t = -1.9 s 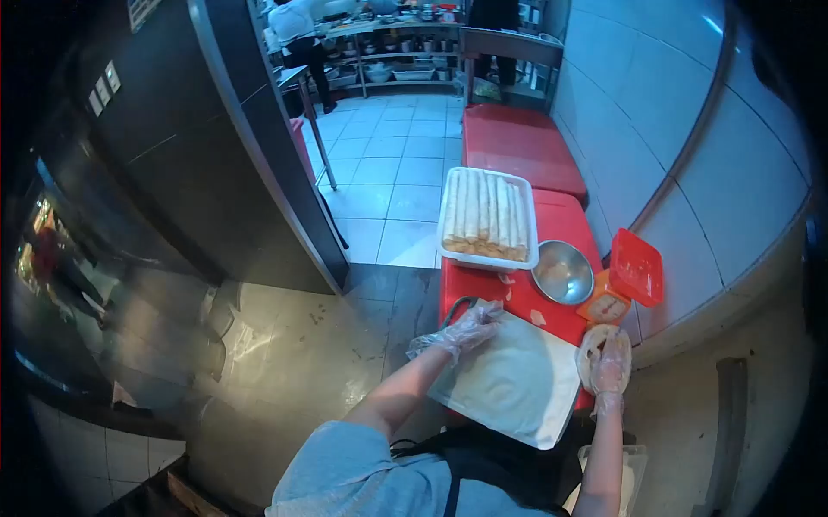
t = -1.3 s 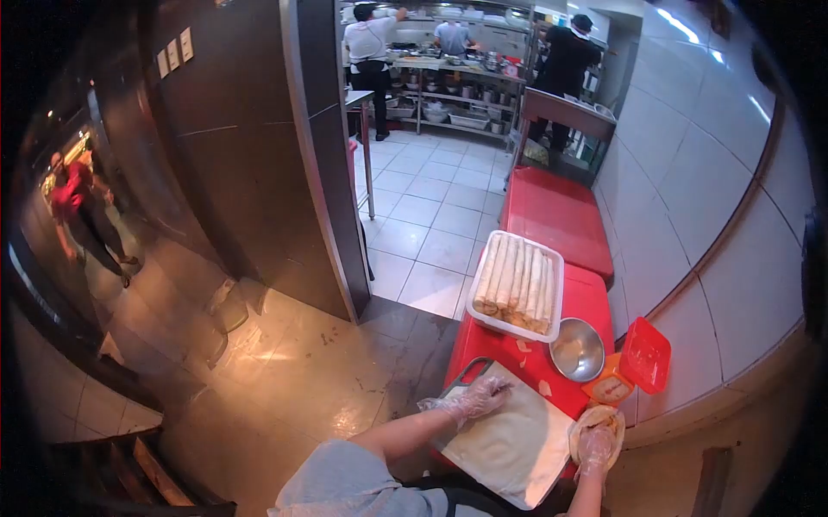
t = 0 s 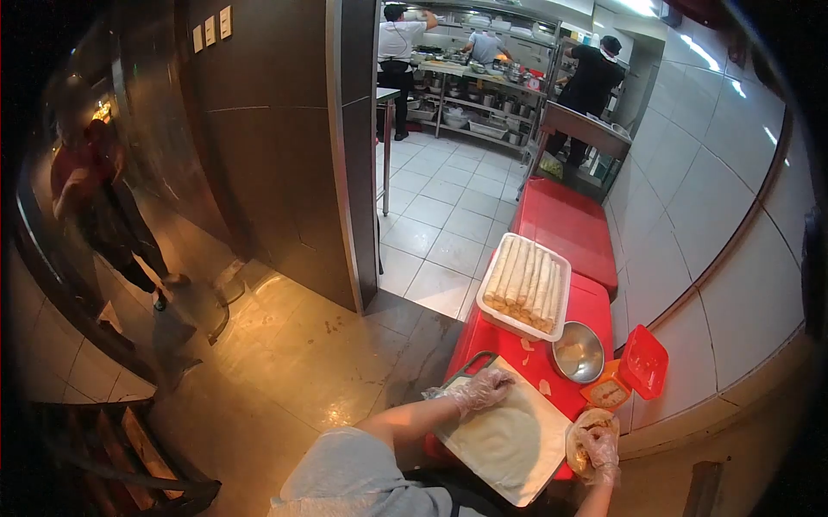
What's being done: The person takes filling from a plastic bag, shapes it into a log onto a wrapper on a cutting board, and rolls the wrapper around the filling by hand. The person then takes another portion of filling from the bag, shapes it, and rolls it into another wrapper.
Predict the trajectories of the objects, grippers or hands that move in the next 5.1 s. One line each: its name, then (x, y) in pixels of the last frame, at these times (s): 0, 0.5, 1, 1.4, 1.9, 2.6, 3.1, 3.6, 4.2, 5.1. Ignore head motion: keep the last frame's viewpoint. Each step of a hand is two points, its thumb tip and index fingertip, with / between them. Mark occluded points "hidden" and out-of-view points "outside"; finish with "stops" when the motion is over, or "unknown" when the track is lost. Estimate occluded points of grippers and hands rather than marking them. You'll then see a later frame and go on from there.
portion of orange-brown filling: hidden hidden (594, 437) (607, 443) (571, 413) (542, 415) (565, 430) (552, 419) (539, 440) (535, 441)
left hand: (508, 388)/(514, 381) (508, 387)/(513, 381) (509, 387)/(512, 381) (507, 387)/(512, 380) (536, 386)/(548, 375) (554, 394)/(558, 404) (559, 405)/(568, 382) (565, 404)/(571, 402) (550, 422)/(565, 410) (537, 421)/(558, 416)
right hand: (581, 439)/(587, 437) (580, 432)/(586, 432) (597, 425)/(598, 425) (628, 433)/(620, 423) (572, 417)/(587, 392) (575, 415)/(579, 397) (587, 419)/(577, 406) (577, 424)/(584, 402) (534, 427)/(543, 409) (527, 433)/(540, 416)

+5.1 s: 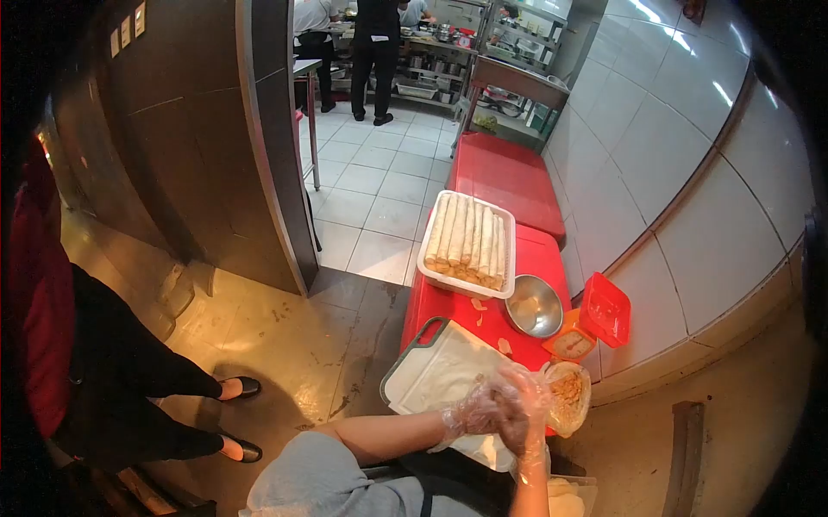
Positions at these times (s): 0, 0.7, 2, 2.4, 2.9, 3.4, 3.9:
portion of orange-brown filling: (505, 408) (533, 404) (492, 389) (498, 377) (509, 389) (514, 396) (516, 393)
left hand: (503, 387)/(524, 377) (497, 358)/(517, 369) (459, 402)/(466, 358) (481, 354)/(500, 349) (516, 389)/(525, 371) (496, 354)/(519, 368) (514, 358)/(541, 380)
right hand: (494, 403)/(505, 383) (518, 399)/(515, 385) (477, 381)/(485, 372) (515, 372)/(504, 355) (510, 382)/(520, 365) (525, 385)/(524, 374) (521, 384)/(527, 368)

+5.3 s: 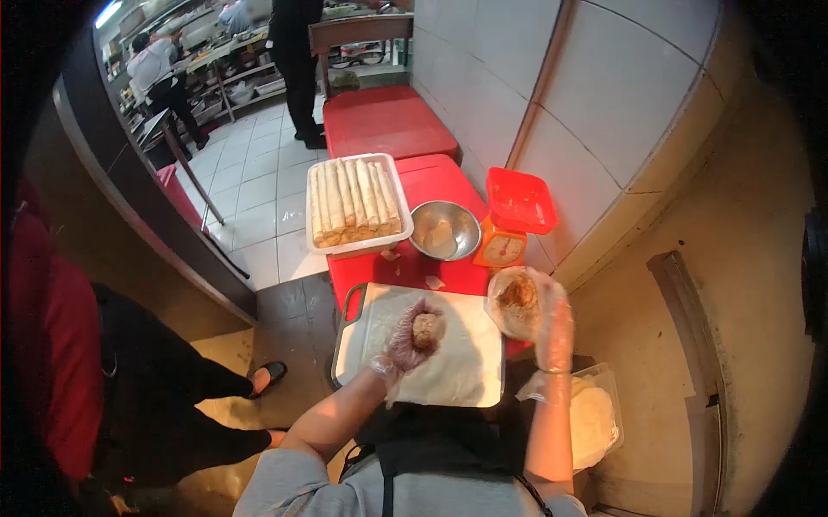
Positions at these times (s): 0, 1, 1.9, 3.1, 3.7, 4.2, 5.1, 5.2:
portion of orange-brown filling: (426, 330) (511, 193) (513, 196) (513, 257) (428, 358) (423, 365) (416, 366) (409, 369)
left hand: (412, 300)/(425, 309) (522, 206)/(514, 192) (519, 191)/(518, 177) (506, 280)/(516, 263) (432, 367)/(438, 348) (418, 378)/(426, 360) (408, 377)/(409, 359) (409, 376)/(411, 357)
right hand: (556, 295)/(538, 276) (634, 489)/(622, 478) (625, 480)/(618, 473) (594, 385)/(587, 379) (436, 363)/(433, 346) (425, 375)/(424, 350) (417, 371)/(425, 361) (413, 370)/(419, 359)

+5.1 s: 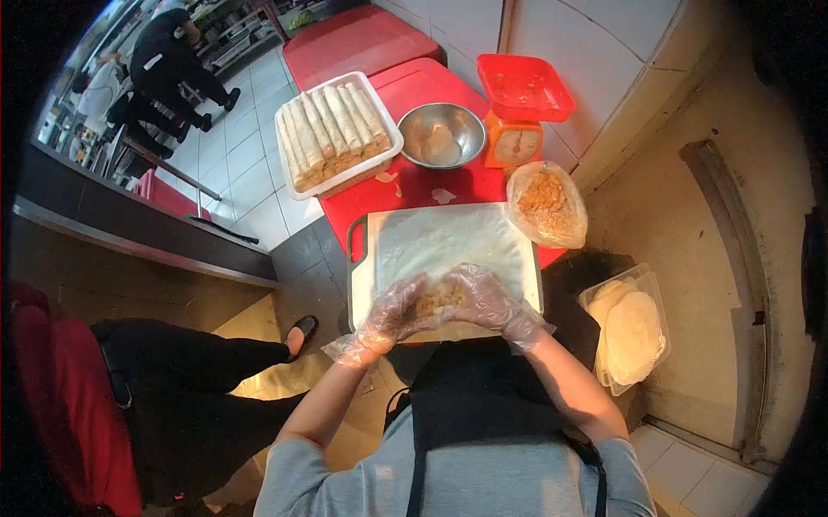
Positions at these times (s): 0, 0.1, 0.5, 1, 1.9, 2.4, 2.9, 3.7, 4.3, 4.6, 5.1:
portion of orange-brown filling: (439, 300) (431, 305) (422, 304) (420, 304) (412, 303) (422, 305) (424, 302) stops
left hand: (432, 313)/(429, 293) (433, 313)/(431, 290) (419, 314)/(417, 294) (414, 313)/(410, 296) (399, 316)/(396, 287) (417, 315)/(416, 290) (423, 316)/(416, 296) stops
right hand: (440, 307)/(448, 291) (435, 306)/(439, 292) (435, 311)/(433, 298) (429, 308)/(438, 294) (426, 312)/(424, 296) (427, 316)/(430, 298) (436, 312)/(442, 300) stops

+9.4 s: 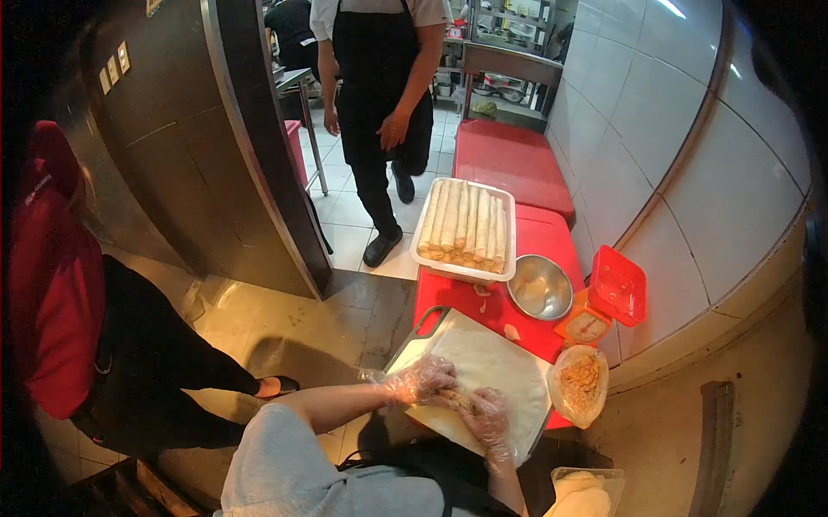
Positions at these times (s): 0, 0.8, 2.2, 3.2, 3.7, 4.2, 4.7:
portion of orange-brown filling: (453, 397) (453, 396) (469, 407) (481, 419) (480, 416) (481, 413) (477, 410)
left hand: (449, 405)/(454, 388) (448, 406)/(454, 388) (454, 415)/(465, 404) (471, 425)/(481, 416) (481, 428)/(487, 418) (496, 430)/(502, 422) (501, 439)/(512, 420)
right hand: (459, 407)/(466, 397) (458, 409)/(465, 397) (472, 420)/(483, 408) (487, 431)/(500, 421) (492, 431)/(499, 418) (500, 439)/(511, 425) (503, 438)/(513, 422)

